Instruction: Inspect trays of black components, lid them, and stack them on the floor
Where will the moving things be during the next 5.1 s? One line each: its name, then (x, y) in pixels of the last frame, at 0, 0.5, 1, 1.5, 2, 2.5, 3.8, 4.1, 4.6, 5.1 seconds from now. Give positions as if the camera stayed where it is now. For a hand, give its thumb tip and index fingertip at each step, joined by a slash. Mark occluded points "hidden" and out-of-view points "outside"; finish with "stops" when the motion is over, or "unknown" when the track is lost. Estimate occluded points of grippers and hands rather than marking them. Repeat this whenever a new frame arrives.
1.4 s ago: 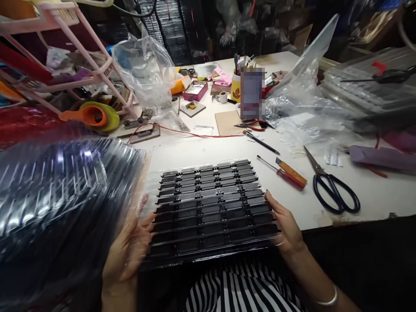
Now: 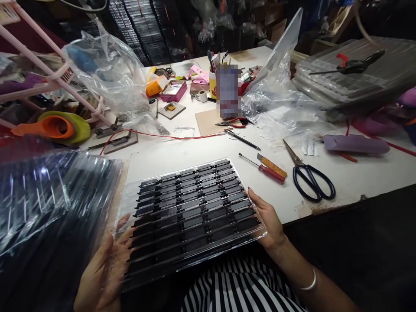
clear tray of black components: (190, 218) (195, 211) (193, 211) (189, 216) (188, 213) (188, 210) (191, 202) (187, 203) (185, 199) (187, 199)
left hand: (117, 233)/(127, 214) (118, 233)/(130, 212) (117, 237)/(125, 212) (120, 236)/(127, 211) (121, 236)/(124, 211) (119, 236)/(124, 211) (123, 242)/(124, 214) (120, 242)/(121, 214) (108, 246)/(114, 214) (114, 244)/(115, 215)
right hand: (244, 189)/(232, 187) (248, 193)/(242, 190) (245, 195)/(234, 192) (248, 193)/(238, 192) (247, 192)/(234, 191) (246, 193)/(235, 193) (249, 193)/(234, 189) (248, 192)/(234, 191) (250, 200)/(240, 186) (248, 203)/(239, 185)

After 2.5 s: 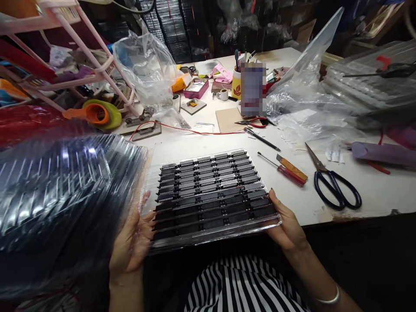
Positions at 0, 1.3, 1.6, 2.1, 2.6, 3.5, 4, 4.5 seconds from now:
clear tray of black components: (208, 198) (211, 191) (207, 191) (205, 188) stops
left hand: (147, 211)/(150, 192) (148, 218)/(149, 194) (146, 217)/(146, 193) (136, 218)/(141, 192) (141, 217)/(141, 193) (147, 221)/(149, 194) (144, 218)/(145, 194) (143, 213)/(144, 193)
right hand: (266, 189)/(255, 187) (268, 190)/(253, 184) (267, 188)/(254, 185) (270, 196)/(260, 182) (267, 199)/(258, 181) (268, 197)/(262, 183) (269, 197)/(259, 186) (272, 196)/(258, 197)

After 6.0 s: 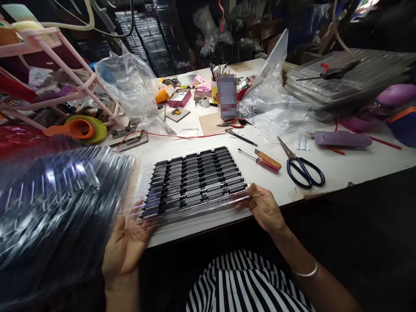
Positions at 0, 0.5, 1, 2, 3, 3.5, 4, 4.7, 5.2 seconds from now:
clear tray of black components: (192, 185) (192, 185) (192, 186) (190, 189) (196, 206) (200, 199) (191, 201) (192, 198) (199, 193)
left hand: (124, 214)/(138, 196) (126, 215)/(141, 197) (127, 215)/(142, 199) (115, 215)/(133, 196) (153, 227)/(142, 212) (194, 162)/(191, 150) (120, 208)/(119, 196) (125, 205)/(133, 197) (170, 185)/(176, 184)
right hand: (250, 183)/(240, 196) (251, 184)/(240, 194) (250, 185)/(241, 196) (250, 199)/(241, 216) (240, 182)/(232, 180) (192, 309)/(171, 272) (235, 182)/(237, 161) (244, 179)/(246, 164) (260, 162)/(262, 160)

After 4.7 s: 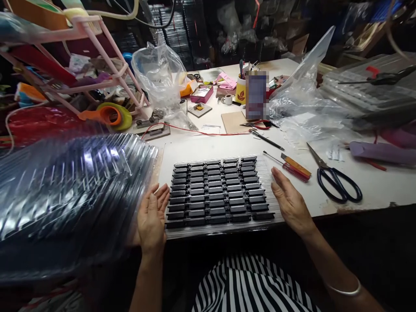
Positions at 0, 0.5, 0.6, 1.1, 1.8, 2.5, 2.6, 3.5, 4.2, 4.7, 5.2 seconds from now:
clear tray of black components: (220, 195) (227, 191) (227, 191) (227, 191) (227, 191) (227, 191) (227, 191) (227, 191) (217, 191) (219, 194) (221, 189)
red-handled screwdriver: (287, 167) (286, 166) (286, 166) (312, 163) (409, 198) (400, 192) (339, 182) (286, 173) (259, 172) (276, 155) (278, 155)
small black component: hidden hidden (211, 175) (218, 167) (309, 196) (266, 175) (226, 171) hidden hidden hidden hidden
left hand: (154, 193)/(159, 186) (198, 180)/(203, 179) (212, 176)/(216, 177) (221, 168)/(223, 165) (314, 198)/(319, 194) (266, 182)/(273, 166) (230, 176)/(233, 158) (194, 181)/(200, 169) (151, 188)/(158, 181) (168, 183)/(168, 174) (163, 184)/(157, 170)
right hand: (274, 182)/(274, 167) (289, 167)/(288, 164) (286, 168)/(287, 167) (310, 163)/(310, 165) (386, 195)/(370, 189) (378, 186)/(366, 180) (325, 179)/(317, 174) (282, 176)/(285, 160) (258, 174)/(255, 166) (276, 166)/(272, 158) (276, 181)/(265, 160)

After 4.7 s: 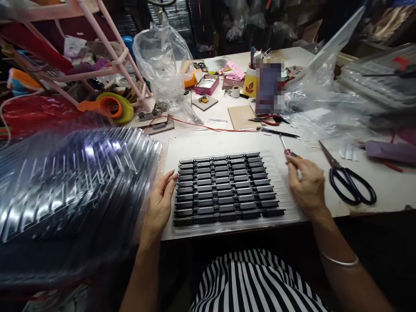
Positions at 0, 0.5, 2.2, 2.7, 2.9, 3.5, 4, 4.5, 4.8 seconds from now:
clear tray of black components: (228, 192) (232, 188) (235, 190) (233, 190) (239, 192) stops
red-handled screwdriver: (287, 153) (295, 147) stops
clear ribbed plastic lid: hidden hidden hidden hidden (72, 187) (62, 187) (73, 165) (195, 122) (237, 191)
left hand: (174, 181)/(174, 171) (170, 182)/(162, 167) (178, 181)/(171, 166) (163, 209)/(167, 197) (159, 203)/(161, 192) (123, 169)/(121, 160) (168, 177)/(161, 164) (159, 200)/(146, 183) (166, 204)/(163, 188)
right hand: (289, 166)/(283, 157) (287, 181)/(277, 159) (286, 178)/(273, 159) (289, 200)/(279, 181) (290, 197)/(283, 179) (294, 173)/(288, 162) (269, 238)/(258, 236) (330, 173)/(315, 153) (309, 166)/(295, 153)

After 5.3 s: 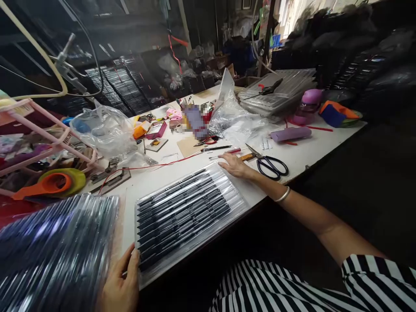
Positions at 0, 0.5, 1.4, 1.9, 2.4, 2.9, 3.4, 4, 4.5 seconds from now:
clear tray of black components: (185, 214) (185, 214) (185, 214) (185, 214) (185, 214) (185, 214) (191, 212) (201, 233) (187, 203)
clear ribbed plastic lid: (186, 211) (190, 209) (193, 208) (192, 210) (191, 211) (191, 211) (194, 210) (205, 231) (189, 198)
left hand: (137, 250)/(135, 245) (142, 229)/(141, 218) (181, 209)/(177, 192) (186, 207)/(182, 193) (209, 193)/(199, 184) (210, 191)/(206, 182) (161, 216)/(154, 202) (137, 301)/(147, 260) (101, 261)/(114, 247)
right hand: (219, 164)/(217, 159) (218, 176)/(213, 169) (208, 171)/(205, 164) (211, 174)/(205, 170) (213, 164)/(209, 164) (212, 166)/(208, 165) (214, 187)/(207, 176) (263, 206)/(241, 198) unknown

